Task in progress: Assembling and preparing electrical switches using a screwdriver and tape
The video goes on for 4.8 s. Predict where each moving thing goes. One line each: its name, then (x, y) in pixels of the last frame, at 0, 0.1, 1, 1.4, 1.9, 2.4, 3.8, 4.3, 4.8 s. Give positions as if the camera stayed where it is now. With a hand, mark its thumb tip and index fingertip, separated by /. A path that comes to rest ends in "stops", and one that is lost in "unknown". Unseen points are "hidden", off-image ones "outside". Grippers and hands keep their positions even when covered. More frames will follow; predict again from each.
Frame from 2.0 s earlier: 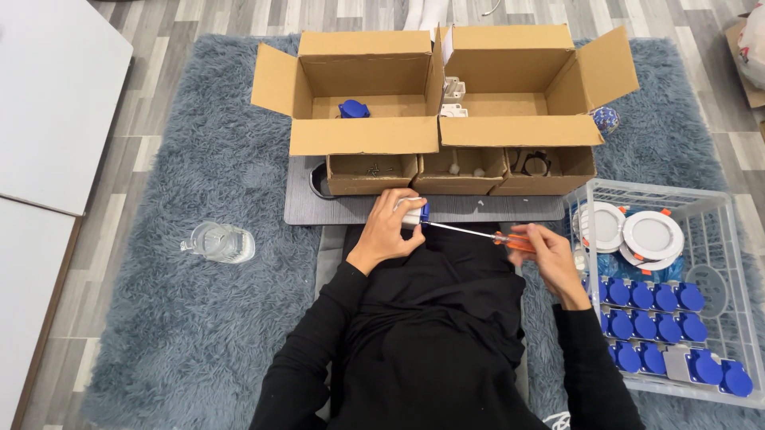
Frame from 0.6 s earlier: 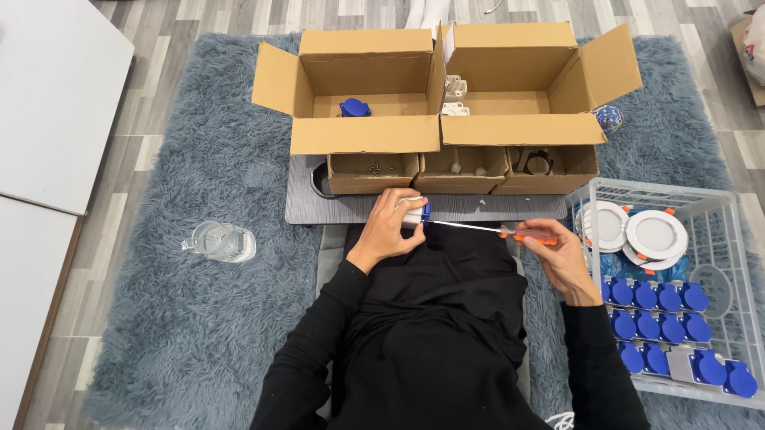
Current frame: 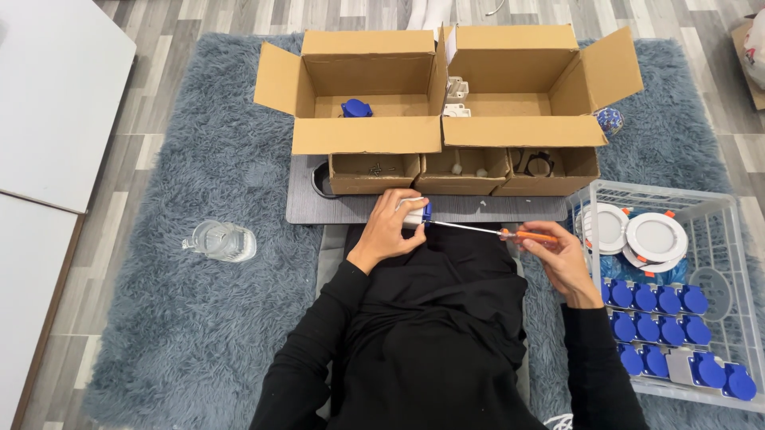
orange-handled screwdriver: (500, 233) (497, 234) (499, 234) (499, 234) (501, 233) (504, 232) (513, 217) (509, 223) (504, 229)
left hand: (422, 226)/(427, 202) (422, 226)/(427, 202) (422, 225)/(427, 200) (423, 225)/(426, 201) (424, 224)/(427, 199) (429, 221)/(429, 202) (403, 185)/(402, 183) (417, 229)/(426, 196) (413, 232)/(424, 210)
right hand: (527, 238)/(526, 222) (530, 231)/(520, 225) (530, 232)/(527, 227) (532, 225)/(521, 229) (525, 242)/(528, 230) (536, 235)/(534, 228) (550, 228)/(545, 220) stops

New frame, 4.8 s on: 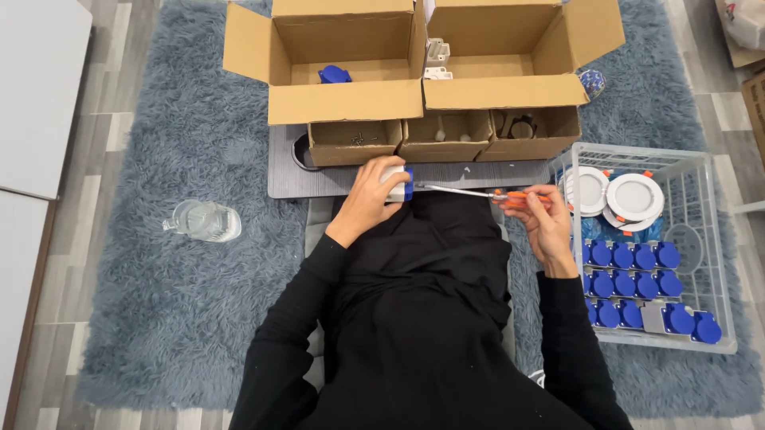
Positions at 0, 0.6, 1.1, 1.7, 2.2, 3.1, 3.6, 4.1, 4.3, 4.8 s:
orange-handled screwdriver: (490, 195) (482, 198) (482, 197) (478, 201) (477, 202) (476, 202) (478, 206) (480, 203) stops
left hand: (399, 201)/(409, 178) (413, 193)/(408, 187) stops
right hand: (535, 193)/(531, 186) (522, 194)/(519, 190) (519, 193)/(514, 190) (498, 211)/(503, 196) (500, 207)/(502, 192) (501, 200)/(504, 190) (504, 201)/(498, 198) (502, 209)/(503, 201) (508, 198)/(501, 194) (508, 198)/(503, 191)

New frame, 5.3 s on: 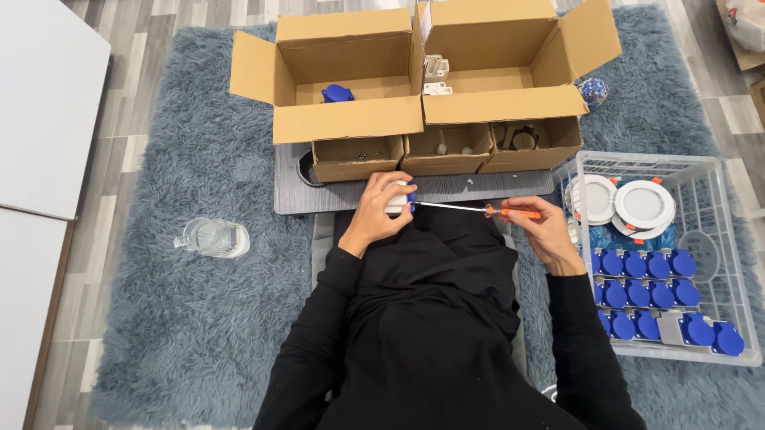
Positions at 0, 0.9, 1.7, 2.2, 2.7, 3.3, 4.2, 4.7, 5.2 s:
left hand: (410, 206)/(416, 190) (408, 193)/(413, 190) (411, 211)/(401, 176) (411, 211)/(410, 192) (413, 208)/(408, 206) stops
right hand: (509, 210)/(509, 199) (528, 208)/(520, 202) (532, 207)/(525, 197) (535, 208)/(527, 201) (524, 209)/(517, 204) (523, 207)/(513, 203) (510, 217)/(509, 206) (512, 212)/(512, 199) (512, 212)/(509, 202)

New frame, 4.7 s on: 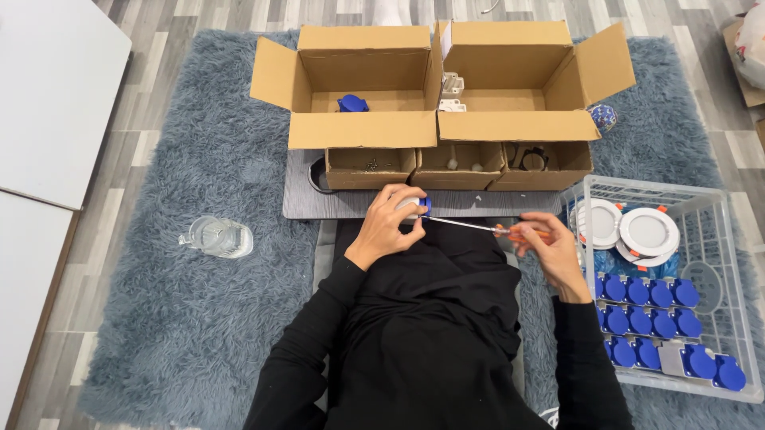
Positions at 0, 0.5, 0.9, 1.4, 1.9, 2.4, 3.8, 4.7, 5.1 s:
orange-handled screwdriver: (493, 228) (493, 227) (493, 229) (493, 229) (499, 228) (504, 227) (507, 229) (507, 218) (499, 222)
left hand: (420, 218)/(423, 213) (419, 219)/(425, 213) (419, 220)/(426, 213) (420, 220)/(426, 213) (422, 218)/(425, 211) (430, 213)/(430, 207) (429, 210)/(435, 208) (426, 221)/(422, 188) (421, 224)/(425, 194)
right hand: (523, 227)/(523, 213) (522, 226)/(520, 217) (525, 223)/(518, 219) (524, 224)/(515, 220) (528, 229)/(523, 224) (534, 230)/(529, 225) (540, 232)/(533, 228) (546, 234)/(540, 222) (544, 225)/(535, 218)

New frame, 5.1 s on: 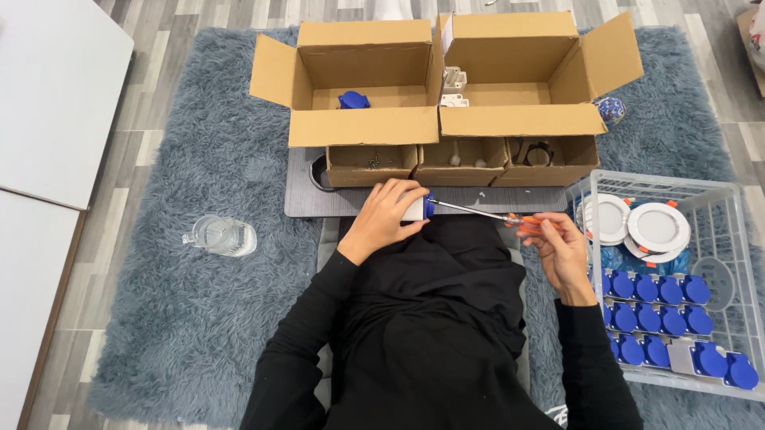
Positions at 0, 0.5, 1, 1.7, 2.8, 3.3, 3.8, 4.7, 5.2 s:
orange-handled screwdriver: (502, 217) (502, 225) (503, 228) (499, 229) (495, 229) (502, 229) (503, 231) (443, 266) (441, 268)
left hand: (423, 220)/(426, 190) (427, 221)/(426, 209) (427, 217)/(425, 210) (425, 215)/(430, 209) (421, 218)/(427, 212) (427, 215)/(428, 209) (414, 194)/(419, 193) (424, 230)/(440, 200) (423, 227)/(437, 200)
right hand: (548, 220)/(538, 213) (547, 223)/(538, 216) (547, 227)/(539, 221) (535, 227)/(526, 222) (527, 223)/(521, 213) (537, 230)/(530, 226) (540, 232)/(529, 228) (464, 272)/(460, 262) (467, 267)/(463, 260)

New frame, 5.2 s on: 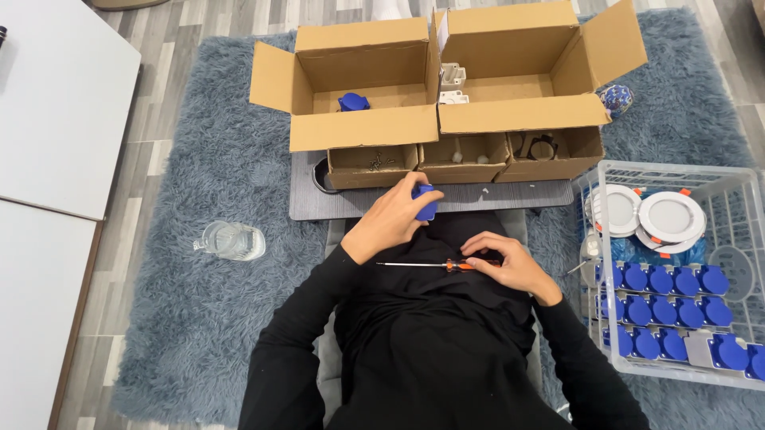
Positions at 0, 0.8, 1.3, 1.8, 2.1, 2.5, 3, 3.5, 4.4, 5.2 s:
orange-handled screwdriver: (443, 265) (443, 266) (443, 266) (443, 266) (443, 266) (439, 266) (463, 254) (462, 239) (462, 243) (465, 248)
blue socket cover with black terminal block: (426, 203) (443, 239) (444, 238) (409, 221) (394, 217) (383, 209) (369, 208) (379, 211) (381, 221) (387, 220)
black ring gasket: hidden (460, 236) (466, 234) (570, 149) (533, 149) stops
left hand: (424, 224)/(436, 197) (453, 260)/(452, 234) (451, 257)/(450, 236) (421, 242)/(406, 219) (405, 236)/(393, 207) (372, 209)/(383, 190) (352, 202)/(369, 190) (370, 204)/(384, 199) (397, 208)/(396, 215) (403, 208)/(399, 217)
right hand: (470, 263)/(466, 257) (467, 230)/(462, 215) (475, 218)/(466, 217) (583, 145)/(577, 136) (518, 198)/(517, 196) (455, 275)/(460, 265) (482, 267)/(480, 254) (479, 253)/(478, 240) (477, 256)/(478, 243) (476, 261)/(474, 249)

